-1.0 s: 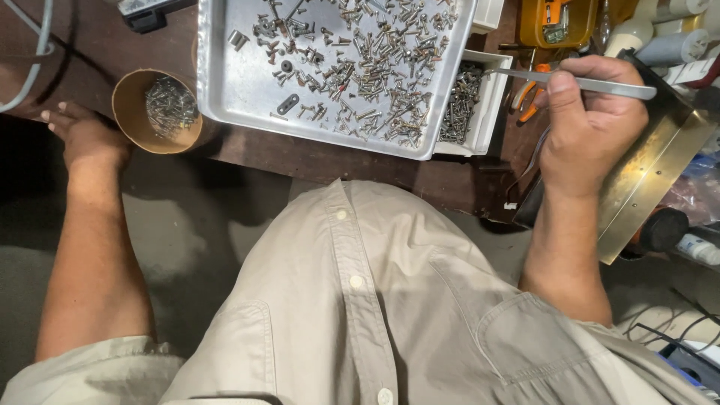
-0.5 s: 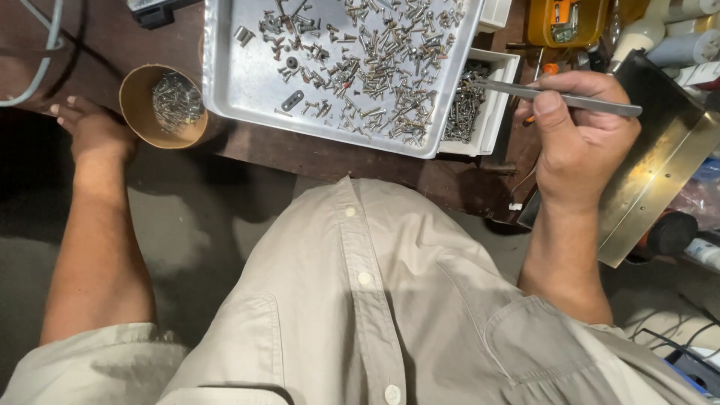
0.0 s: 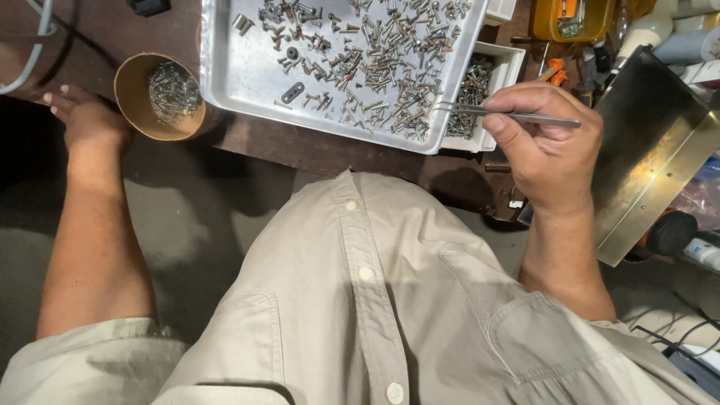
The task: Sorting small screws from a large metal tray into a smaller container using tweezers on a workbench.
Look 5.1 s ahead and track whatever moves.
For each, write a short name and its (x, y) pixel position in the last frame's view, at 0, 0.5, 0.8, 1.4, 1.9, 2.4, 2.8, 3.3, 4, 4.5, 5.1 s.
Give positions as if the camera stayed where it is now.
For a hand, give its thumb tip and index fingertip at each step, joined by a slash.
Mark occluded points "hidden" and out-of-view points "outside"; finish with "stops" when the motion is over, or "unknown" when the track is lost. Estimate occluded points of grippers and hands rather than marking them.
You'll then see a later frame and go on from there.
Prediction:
metal tweezers: (509, 115) (509, 113) (507, 108) (505, 116) (542, 160) (508, 121) (495, 117) (503, 106) (517, 100) (261, 126) (286, 142)
small silver screw: hidden hidden hidden hidden hidden hidden hidden hidden (430, 105) (191, 142) hidden
left hand: (119, 125)/(59, 89) (123, 122)/(60, 88) (130, 120)/(61, 87) (127, 122)/(62, 89) (127, 127)/(64, 88) (127, 122)/(62, 90) (126, 125)/(65, 89) (131, 124)/(64, 90) (138, 119)/(70, 86) (176, 112)/(89, 82) (190, 123)/(106, 83)
right hand: (482, 110)/(489, 106) (483, 109)/(490, 103) (482, 106)/(489, 102) (478, 110)/(484, 108) (522, 159)/(524, 153) (486, 125)/(495, 117) (471, 111)/(477, 107) (474, 100)/(482, 97) (497, 91)/(507, 86) (237, 117)/(250, 112) (260, 132)/(273, 126)

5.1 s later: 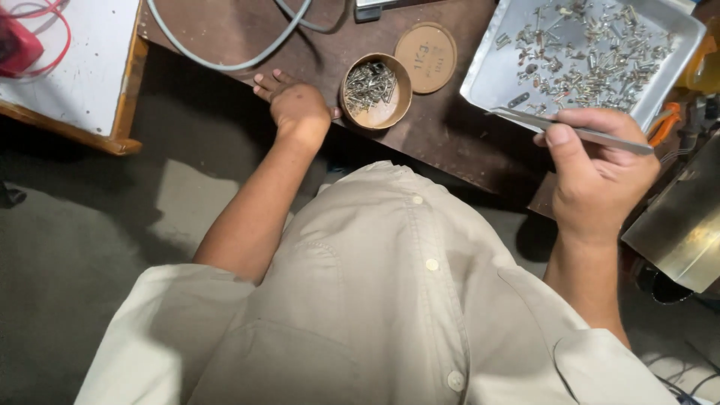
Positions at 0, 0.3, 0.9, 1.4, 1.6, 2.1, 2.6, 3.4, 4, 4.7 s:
metal tweezers: (571, 130) (665, 150) (676, 133) (649, 139) (656, 136) (646, 142) (614, 95) (651, 95) (652, 110) (651, 106)
small silver screw: hidden hidden hidden hidden hidden (584, 131) (511, 109) hidden hidden hidden
left hand: (340, 117)/(278, 73) (334, 127)/(272, 73) (294, 115)/(246, 75) (288, 113)/(243, 74) (287, 110)/(244, 73) (284, 112)/(244, 73) (288, 106)/(246, 77) (300, 115)/(251, 77) (284, 114)/(242, 79) (279, 112)/(241, 78)
right hand: (546, 121)/(556, 117) (650, 136)/(658, 135) (653, 123)/(662, 119) (633, 130)/(642, 126) (627, 130)/(634, 126) (619, 136)/(628, 135) (597, 87)/(604, 84) (637, 86)/(642, 80) (644, 101)/(641, 98) (639, 100)/(639, 98)

